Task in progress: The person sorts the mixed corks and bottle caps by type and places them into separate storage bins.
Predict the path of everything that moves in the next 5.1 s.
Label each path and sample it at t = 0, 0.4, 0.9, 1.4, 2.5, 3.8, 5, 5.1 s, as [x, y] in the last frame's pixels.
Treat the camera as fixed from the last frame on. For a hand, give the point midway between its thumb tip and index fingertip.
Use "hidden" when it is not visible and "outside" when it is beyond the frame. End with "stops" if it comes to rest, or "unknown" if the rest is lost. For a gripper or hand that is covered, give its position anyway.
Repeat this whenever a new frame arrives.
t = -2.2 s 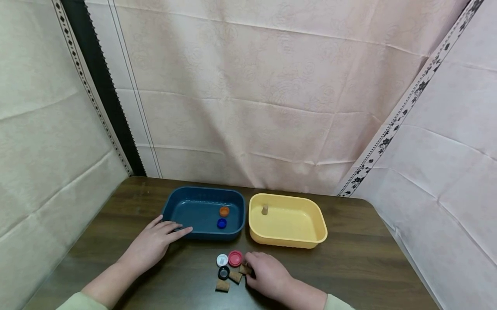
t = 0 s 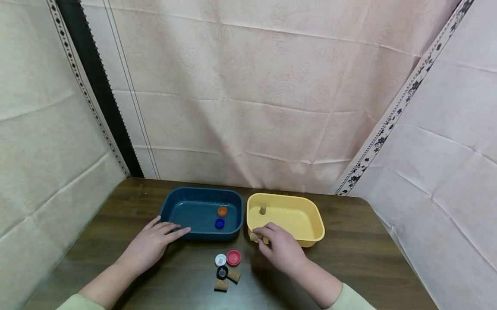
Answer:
brown cork: [255, 236] [264, 224] [268, 220] [273, 211] stops
right hand: [253, 238] [261, 227] [266, 220] [271, 210] [274, 209] [273, 210] [275, 216] [274, 220]

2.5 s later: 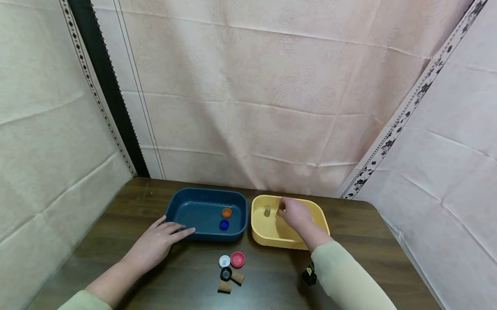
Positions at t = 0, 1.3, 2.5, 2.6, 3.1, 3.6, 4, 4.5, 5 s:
right hand: [278, 211] [277, 212] [279, 218] [278, 222] [276, 243] [270, 248] [258, 257] [246, 264] [234, 279]

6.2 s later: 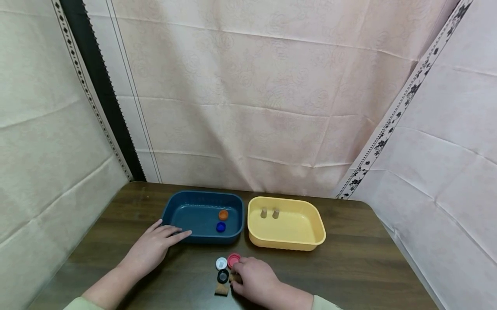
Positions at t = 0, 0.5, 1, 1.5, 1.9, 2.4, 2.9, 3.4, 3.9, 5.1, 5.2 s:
brown cork: [235, 278] [237, 271] [246, 257] [257, 241] [269, 229] [279, 220] [286, 212] [290, 207] [290, 210] stops
right hand: [231, 282] [236, 274] [244, 260] [254, 245] [266, 233] [275, 221] [281, 215] [286, 208] [287, 210] [287, 213] [287, 214]

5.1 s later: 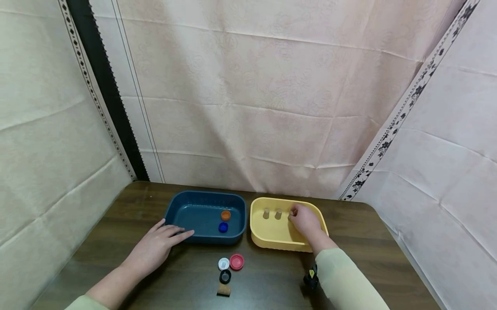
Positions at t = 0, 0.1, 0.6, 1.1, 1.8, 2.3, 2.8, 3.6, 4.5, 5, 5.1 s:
right hand: [290, 214] [289, 215] [290, 214] [291, 214] [282, 222] [276, 230] [271, 236] [241, 263] [222, 293] stops

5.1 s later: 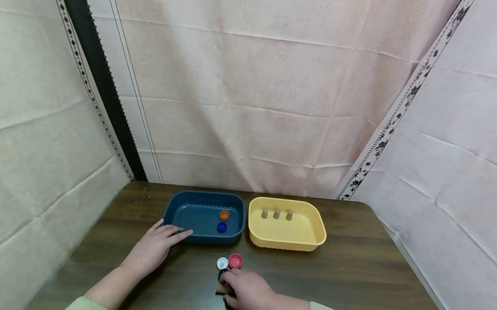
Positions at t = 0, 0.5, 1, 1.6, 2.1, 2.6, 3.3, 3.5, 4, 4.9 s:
brown cork: [222, 290] [222, 290] [224, 284] [228, 277] [238, 265] [253, 248] [280, 224] [286, 221] [300, 213] [300, 216]
right hand: [220, 293] [221, 292] [222, 286] [225, 278] [235, 265] [248, 247] [277, 223] [283, 220] [294, 214] [298, 215]

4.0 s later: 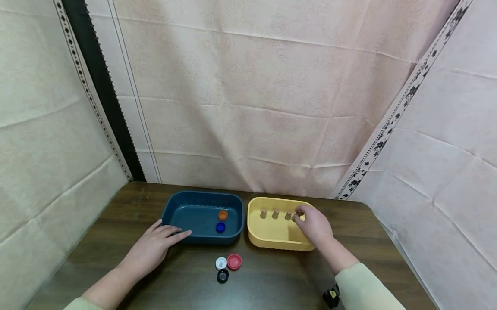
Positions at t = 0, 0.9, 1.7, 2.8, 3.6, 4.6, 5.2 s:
right hand: [293, 214] [297, 215] [298, 215] [291, 221] [270, 237] [244, 256] [234, 263]

